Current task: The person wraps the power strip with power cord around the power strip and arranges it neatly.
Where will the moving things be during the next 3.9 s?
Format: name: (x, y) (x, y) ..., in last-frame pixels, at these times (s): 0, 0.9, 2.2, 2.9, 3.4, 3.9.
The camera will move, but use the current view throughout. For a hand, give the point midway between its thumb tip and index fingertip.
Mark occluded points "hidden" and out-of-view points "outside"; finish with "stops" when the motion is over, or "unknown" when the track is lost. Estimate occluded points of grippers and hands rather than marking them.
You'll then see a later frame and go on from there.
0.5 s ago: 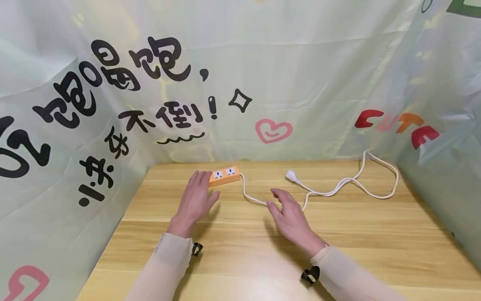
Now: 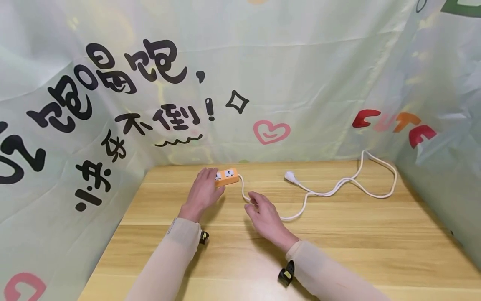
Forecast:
orange power strip with white cord: (221, 177) (225, 176) (225, 174) (231, 179) (237, 190) (247, 208)
left hand: (224, 178) (228, 176) (228, 177) (234, 182) (245, 192) (260, 203)
right hand: (251, 199) (245, 203) (251, 190) (254, 188) (270, 181) (289, 168)

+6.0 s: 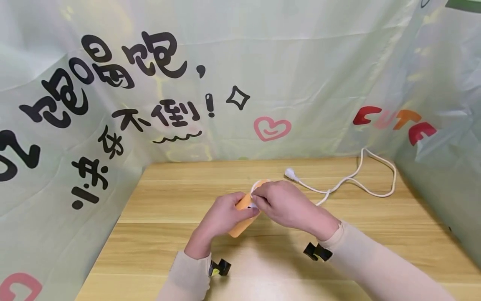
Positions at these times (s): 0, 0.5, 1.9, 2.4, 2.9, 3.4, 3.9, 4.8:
orange power strip with white cord: (248, 209) (247, 199) (241, 209) (241, 220) (250, 232) (258, 236) (249, 222) (240, 195)
left hand: (260, 210) (256, 199) (246, 214) (244, 227) (254, 235) (258, 247) (249, 232) (244, 207)
right hand: (259, 202) (257, 196) (272, 218) (275, 214) (281, 205) (272, 204) (260, 206) (257, 205)

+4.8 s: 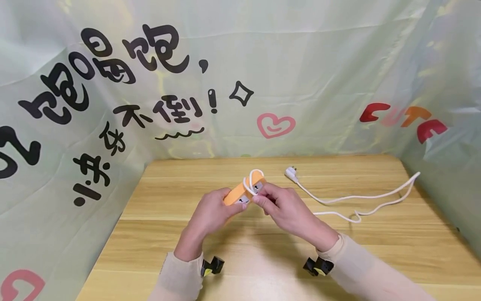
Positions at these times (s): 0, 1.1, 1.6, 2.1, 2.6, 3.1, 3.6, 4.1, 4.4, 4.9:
orange power strip with white cord: (243, 193) (242, 193) (241, 192) (237, 191) (236, 195) (239, 205) (245, 227) (252, 248) (254, 247) (249, 238)
left hand: (247, 205) (244, 201) (244, 200) (240, 198) (238, 204) (239, 214) (243, 236) (248, 254) (249, 255) (247, 247)
right hand: (261, 204) (264, 209) (268, 213) (268, 216) (269, 215) (276, 216) (279, 211) (272, 211) (275, 207) (274, 205)

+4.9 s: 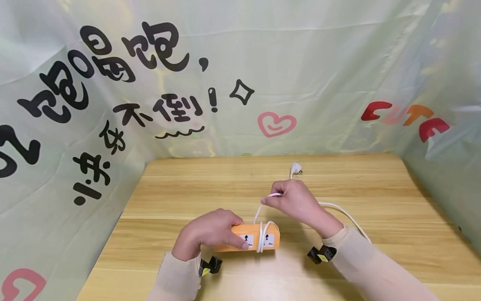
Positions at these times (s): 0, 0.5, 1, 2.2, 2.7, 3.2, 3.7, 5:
orange power strip with white cord: (250, 237) (245, 226) (239, 206) (237, 196) (241, 209) (249, 225) (255, 232) (254, 208)
left hand: (247, 246) (246, 234) (240, 215) (239, 206) (243, 215) (248, 233) (254, 240) (254, 219)
right hand: (274, 205) (268, 202) (262, 207) (267, 221) (272, 226) (275, 214) (272, 205) (270, 200)

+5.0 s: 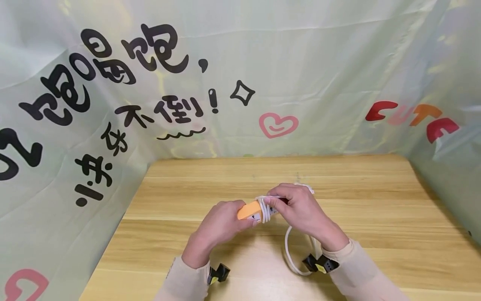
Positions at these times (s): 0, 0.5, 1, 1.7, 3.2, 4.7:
orange power strip with white cord: (254, 211) (246, 189) (241, 182) (244, 183) (247, 194) (264, 248)
left hand: (254, 221) (247, 199) (243, 192) (246, 194) (251, 202) (262, 255)
right hand: (270, 203) (262, 201) (275, 206) (281, 192) (279, 208) (281, 219)

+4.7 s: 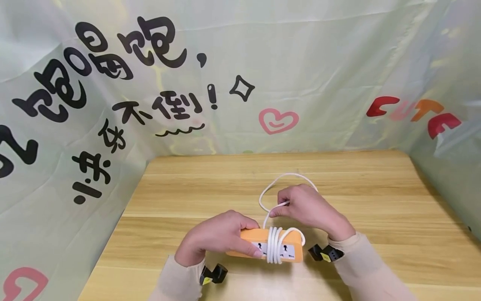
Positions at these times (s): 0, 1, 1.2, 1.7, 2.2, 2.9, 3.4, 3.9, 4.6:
orange power strip with white cord: (265, 245) (255, 223) (252, 213) (249, 197) (248, 196) (246, 190) (246, 189) (241, 185) (244, 185)
left hand: (262, 252) (256, 232) (257, 224) (252, 211) (249, 207) (248, 201) (249, 198) (246, 193) (249, 193)
right hand: (281, 216) (270, 213) (269, 212) (266, 207) (266, 214) (266, 210) (269, 209) (266, 206) (270, 205)

